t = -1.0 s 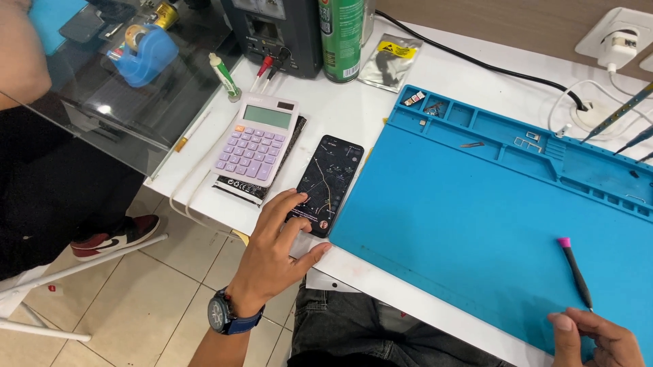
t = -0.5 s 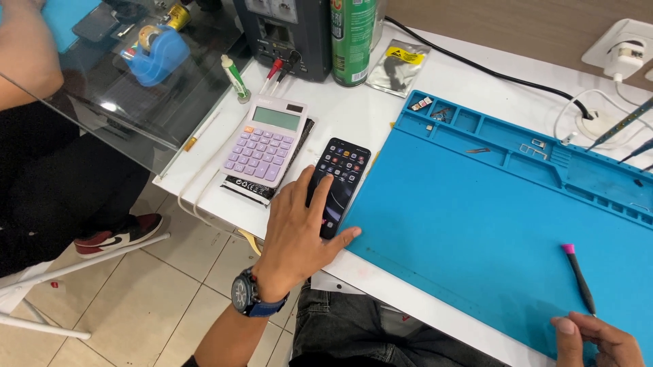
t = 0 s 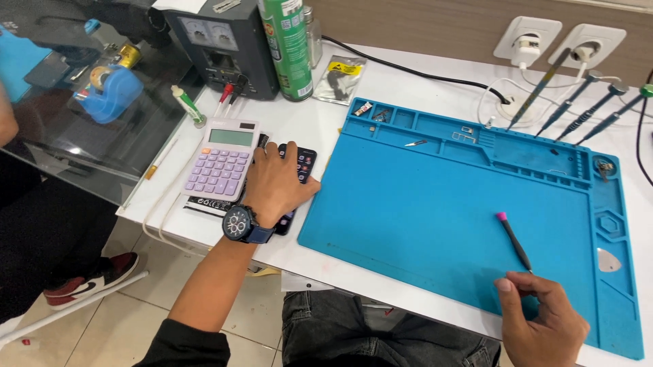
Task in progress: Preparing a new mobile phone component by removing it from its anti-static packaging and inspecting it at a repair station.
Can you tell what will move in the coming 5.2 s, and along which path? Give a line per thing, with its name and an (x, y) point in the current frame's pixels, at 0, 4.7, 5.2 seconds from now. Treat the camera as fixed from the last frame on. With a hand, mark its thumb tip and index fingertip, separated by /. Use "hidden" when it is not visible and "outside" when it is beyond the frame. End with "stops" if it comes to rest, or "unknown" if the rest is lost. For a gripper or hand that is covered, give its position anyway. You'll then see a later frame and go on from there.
lilac calculator: (221, 160) hidden outside

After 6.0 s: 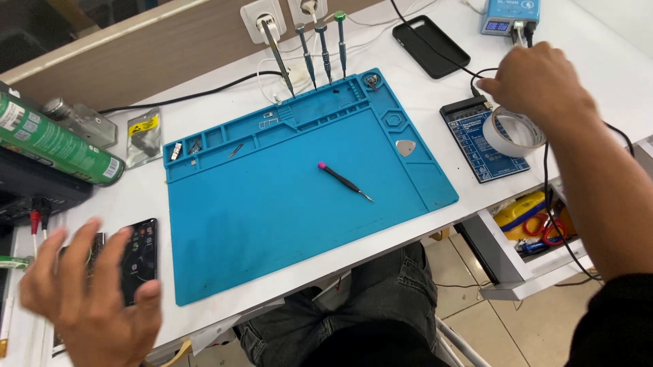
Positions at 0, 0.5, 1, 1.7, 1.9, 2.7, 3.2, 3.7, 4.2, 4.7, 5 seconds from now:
blue battery activation board: (482, 142) (462, 118) (463, 108) (357, 208) (280, 233) (335, 301) (189, 267) (209, 275) (209, 270) (327, 287) (549, 263)
roll of tape: (513, 131) (513, 131) (513, 131) (513, 131) (485, 162) hidden hidden hidden hidden (467, 223) hidden
black screwdriver with pink cap: (344, 180) (344, 180) (344, 180) (344, 180) (344, 180) (344, 180) (331, 168) (347, 46) stops
black USB cable: (483, 75) (489, 55) (491, 42) (474, 74) stops
left hand: (149, 276)/(113, 237) (414, 150)/(398, 116) (475, 105)/(469, 103) (367, 213)/(369, 196) (293, 244)/(283, 217) (309, 314)/(310, 272) (179, 280)/(171, 256) (197, 280)/(188, 271) (193, 278)/(189, 262) (289, 305)/(297, 285) (234, 291)/(212, 290)
right hand: (479, 83)/(497, 86) (487, 60)/(488, 80) (477, 45)/(483, 59) (451, 149)/(456, 106) (471, 192)/(479, 141) (445, 266)/(452, 257) (338, 179)/(339, 173) (338, 54)/(342, 53) (330, 66)/(350, 27) (330, 304)/(331, 292) (572, 282)/(565, 273)

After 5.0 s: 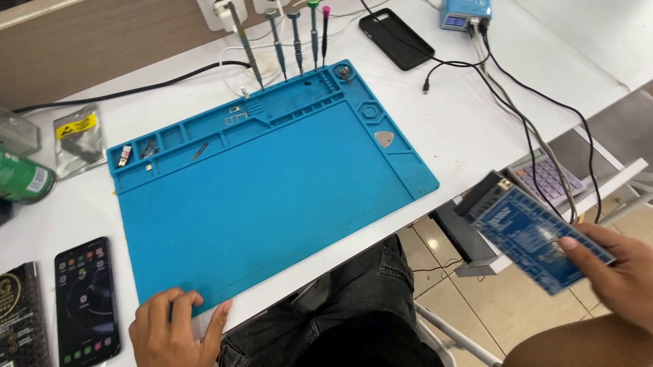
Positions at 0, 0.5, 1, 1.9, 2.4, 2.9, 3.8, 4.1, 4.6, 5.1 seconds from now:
blue battery activation board: (531, 232) (522, 204) (499, 202) (485, 194) (492, 196) (483, 206) hidden hidden hidden hidden
black phone case: (396, 39) (396, 39) (396, 39) (396, 39) (396, 39) (396, 39) (369, 101) (240, 150) outside outside
left hand: (230, 301)/(203, 303) (235, 297)/(210, 310) (237, 296)/(213, 312) (238, 300)/(213, 306) (238, 297)/(218, 312) (238, 293)/(219, 308) (202, 233)/(216, 221) (205, 155)/(229, 136) (160, 147)/(180, 117) (207, 147)/(222, 137)
right hand: (555, 247)/(546, 240) (539, 202)/(543, 215) (509, 199)/(517, 190) (471, 196)/(500, 178) (482, 197)/(515, 186) (412, 78)/(416, 72) (408, 69)/(391, 71) (270, 120)/(266, 73) (216, 4)/outside outside

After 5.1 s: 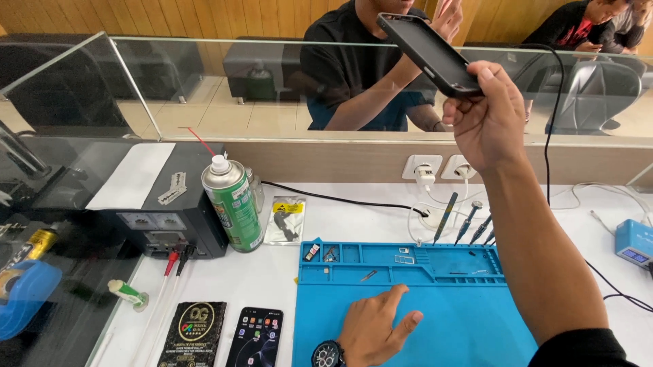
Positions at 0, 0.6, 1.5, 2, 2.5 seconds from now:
black phone case: (428, 55) (408, 29) (411, 32) (385, 49) hidden
left hand: (419, 312)/(408, 290) (417, 312)/(404, 295) (418, 316)/(402, 302) (422, 319)/(406, 300) (426, 326)/(413, 299)
right hand: (481, 74)/(470, 75) (462, 13)/(432, 28) (445, 14)/(430, 26) (457, 37)/(431, 36) (540, 320)/(536, 301)

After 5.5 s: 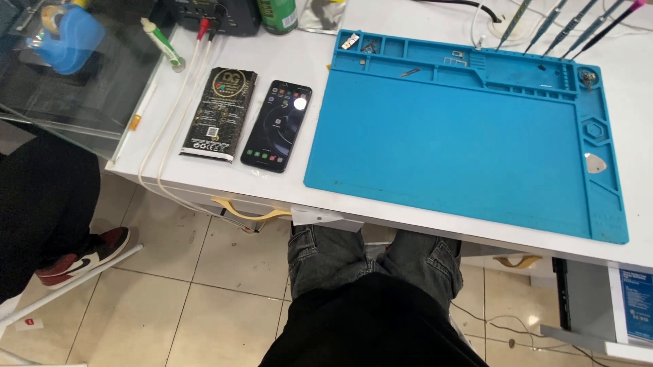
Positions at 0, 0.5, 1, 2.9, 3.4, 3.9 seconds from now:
black and gold packaging pouch: (219, 114) (219, 114) (228, 120) (207, 144) (208, 143) (251, 158)
left hand: outside/(6, 58) (204, 139)/(169, 62) (244, 139)/(205, 107) (222, 167)/(182, 122) (226, 165)/(188, 131) (250, 193)/(211, 133)

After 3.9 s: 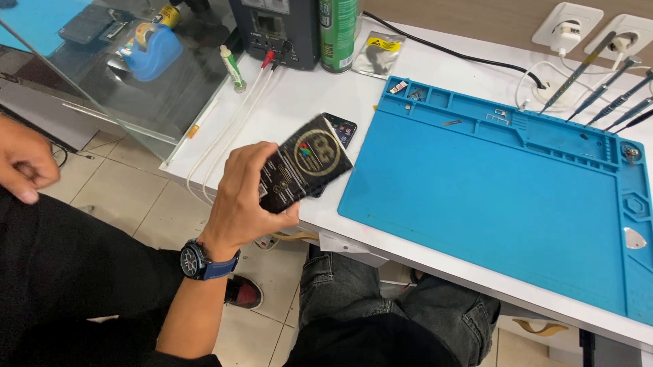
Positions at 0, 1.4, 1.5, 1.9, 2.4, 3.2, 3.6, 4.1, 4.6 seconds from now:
black and gold packaging pouch: (296, 168) (403, 235) (407, 236) (415, 233) (423, 235) (362, 177) (263, 135) (255, 144) (255, 144)
white Samsung phone back housing: hidden hidden hidden hidden hidden (523, 249) (543, 246) (482, 248) (465, 239)
left hand: (294, 200)/(272, 141) (393, 248)/(409, 218) (394, 242)/(415, 219) (407, 238)/(428, 213) (435, 239)/(439, 215) (374, 213)/(369, 153) (288, 156)/(252, 111) (444, 270)/(445, 227) (442, 268)/(453, 231)

